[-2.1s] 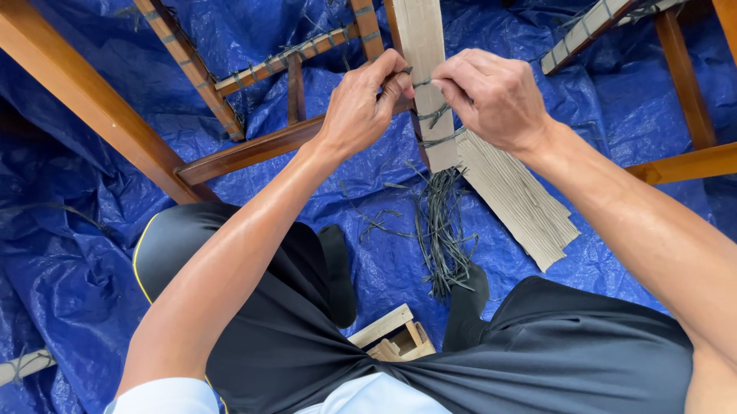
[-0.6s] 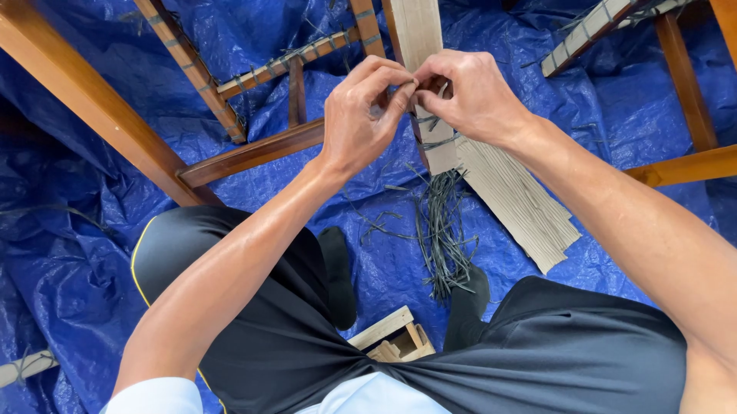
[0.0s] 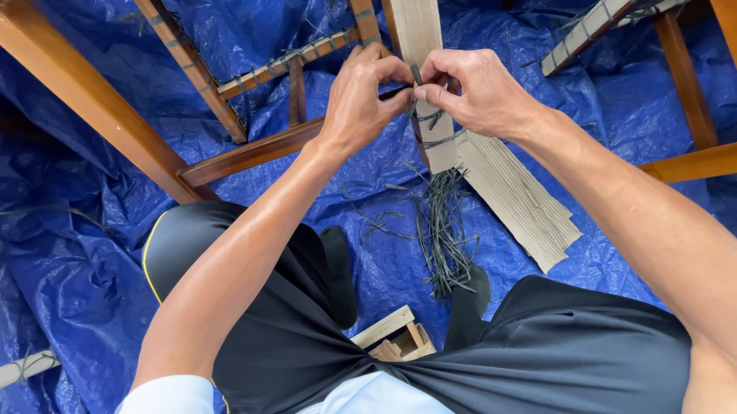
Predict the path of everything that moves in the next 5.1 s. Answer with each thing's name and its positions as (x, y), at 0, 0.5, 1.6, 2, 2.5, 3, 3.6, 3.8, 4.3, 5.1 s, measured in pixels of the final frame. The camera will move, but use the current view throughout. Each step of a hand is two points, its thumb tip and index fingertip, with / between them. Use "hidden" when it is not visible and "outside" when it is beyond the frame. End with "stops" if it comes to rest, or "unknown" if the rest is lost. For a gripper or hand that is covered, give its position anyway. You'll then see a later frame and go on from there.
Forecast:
grey plastic tie string: hidden hidden hidden hidden hidden hidden hidden hidden (408, 207) (453, 25)
left hand: (414, 96)/(404, 83) (415, 93)/(408, 85) (414, 82)/(413, 71) (410, 83)/(405, 74) (392, 81)/(386, 75) (389, 59)/(381, 62) (374, 56)/(364, 65) (368, 41)/(354, 42) (346, 40)/(339, 25) (392, 37)/outside
right hand: (418, 91)/(428, 82) (426, 96)/(428, 85) (429, 79)/(439, 70) (433, 84)/(434, 76) (447, 91)/(458, 91) unknown

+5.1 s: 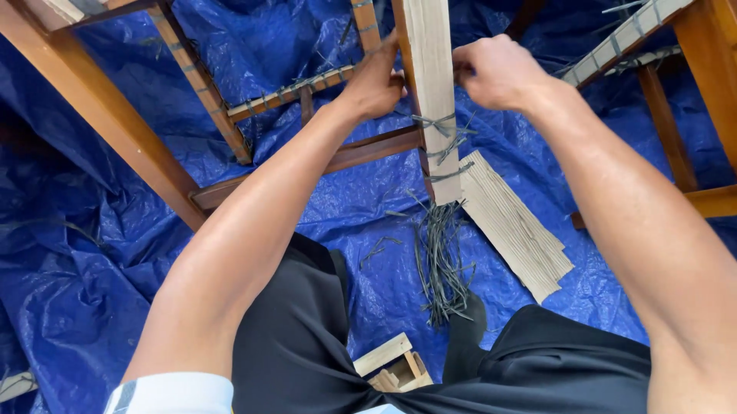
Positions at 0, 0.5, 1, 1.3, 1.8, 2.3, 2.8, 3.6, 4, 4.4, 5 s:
grey plastic tie string: (456, 71) (454, 78) (398, 88) (438, 89) (410, 92) (407, 97) (410, 82) (409, 90) (405, 83) (409, 87) (423, 85)
left hand: (396, 78)/(407, 33) (391, 88)/(395, 94) (377, 96)/(376, 99) (389, 104)/(381, 106) (410, 105)/(407, 93) (403, 59)/(400, 59) (405, 81)/(394, 94) (408, 93)/(393, 96) (403, 78)/(410, 95) (398, 77)/(396, 92) (390, 66)/(380, 79)
right hand: (460, 73)/(453, 63) (468, 77)/(469, 72) (446, 94)/(451, 84) (435, 96)/(439, 87) (416, 91)/(416, 80) (416, 91)/(411, 89) (421, 87)/(428, 84) (421, 93)/(423, 88) (418, 89)/(421, 86) (432, 90)/(431, 87) (454, 100)/(455, 98)

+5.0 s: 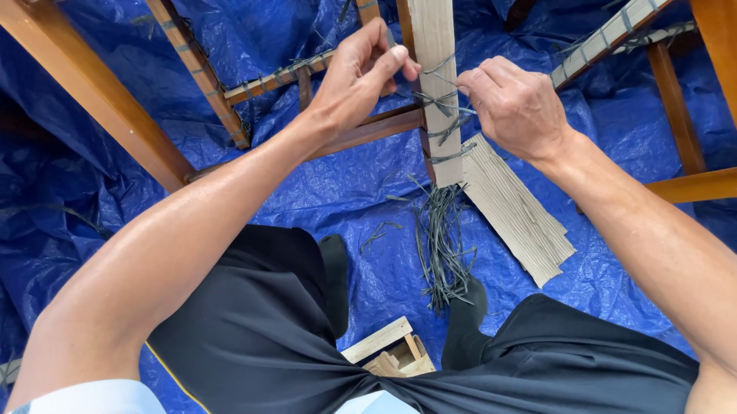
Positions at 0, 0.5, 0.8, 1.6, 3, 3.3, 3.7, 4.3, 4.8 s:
grey plastic tie string: (435, 71) (438, 71) (439, 67) (416, 88) (433, 96) (436, 93) (433, 99) stops
left hand: (403, 52)/(393, 65) (398, 61)/(384, 64) (419, 72)/(398, 67) (411, 98)/(404, 88) (408, 93)/(403, 74) (409, 98)/(404, 80) (407, 102)/(404, 86) (405, 102)/(395, 98) (401, 101)/(400, 99)
right hand: (467, 87)/(468, 84) (478, 70)/(483, 75) (454, 56)/(463, 59) (427, 94)/(425, 84) (434, 97)/(424, 96) (438, 97)/(427, 94) (439, 106)/(424, 99) (435, 103)/(422, 102) (431, 103)/(422, 102)

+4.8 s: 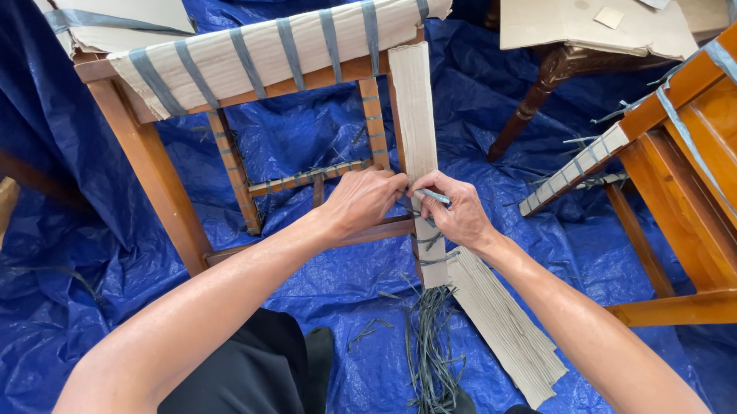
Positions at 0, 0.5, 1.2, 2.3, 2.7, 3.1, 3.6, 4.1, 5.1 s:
left hand: (397, 192)/(396, 191) (401, 186)/(398, 185) (397, 186)/(394, 186) (407, 188)/(399, 184) (394, 172)/(396, 171) (403, 190)/(405, 183) (407, 189)/(407, 180) (407, 190)/(407, 183) (402, 187)/(402, 178)

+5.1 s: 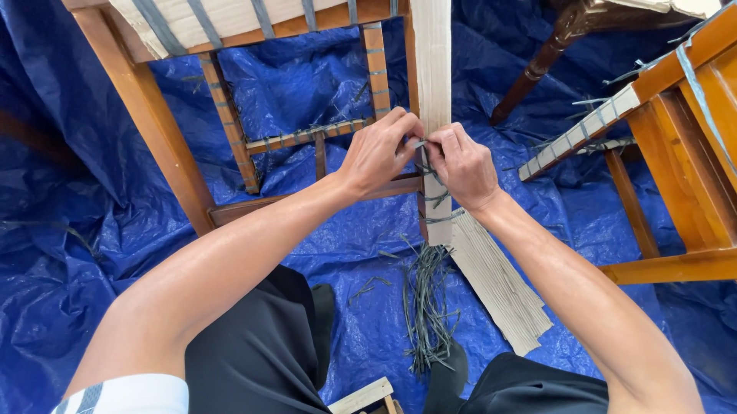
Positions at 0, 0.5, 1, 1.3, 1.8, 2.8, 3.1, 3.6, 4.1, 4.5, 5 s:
grey plastic tie string: (421, 144) (424, 147) (426, 148) (429, 143) (438, 124) stops
grey plastic tie string: hidden hidden hidden hidden hidden (450, 312) (451, 312) (479, 226) (480, 132) (451, 73) (558, 64)
left hand: (416, 145)/(416, 135) (416, 148)/(419, 139) (412, 145)/(411, 137) (402, 136)/(403, 129) (387, 128)/(396, 112) (426, 120)/(439, 106) (427, 118)/(443, 103) (427, 152)/(433, 140) (473, 167)/(477, 125) (437, 80)/(454, 96) (377, 57)/(397, 65)
right hand: (430, 144)/(435, 140) (430, 145)/(433, 144) (431, 149)/(429, 142) (441, 150)/(441, 145) (491, 172)/(495, 168) (452, 307)/(450, 306) (446, 304)/(445, 306) (485, 206)/(488, 217) (503, 120)/(499, 138) (483, 96)/(456, 88) (564, 61)/(551, 77)

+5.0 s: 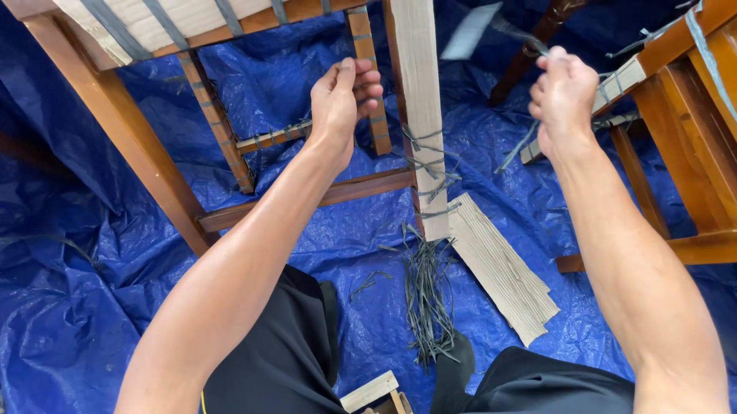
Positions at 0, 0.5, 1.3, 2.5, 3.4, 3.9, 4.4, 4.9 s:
grey plastic tie string: (539, 55) (446, 105) (395, 108) (424, 97) (407, 99) (432, 114) (429, 115) (409, 123)
left hand: (353, 60)/(374, 67) (392, 111)/(398, 81) (376, 118)/(376, 116) (384, 124)/(382, 123) (396, 135)/(396, 132) (423, 128)/(425, 117) (425, 102)/(417, 102) (401, 122)/(412, 110)
right hand: (545, 52)/(533, 69) (444, 105)/(441, 101) (469, 110)/(448, 103) (444, 113)/(443, 105) (426, 107)/(426, 101) (424, 115)/(418, 107) (414, 121)/(415, 118) (416, 121)/(412, 119)

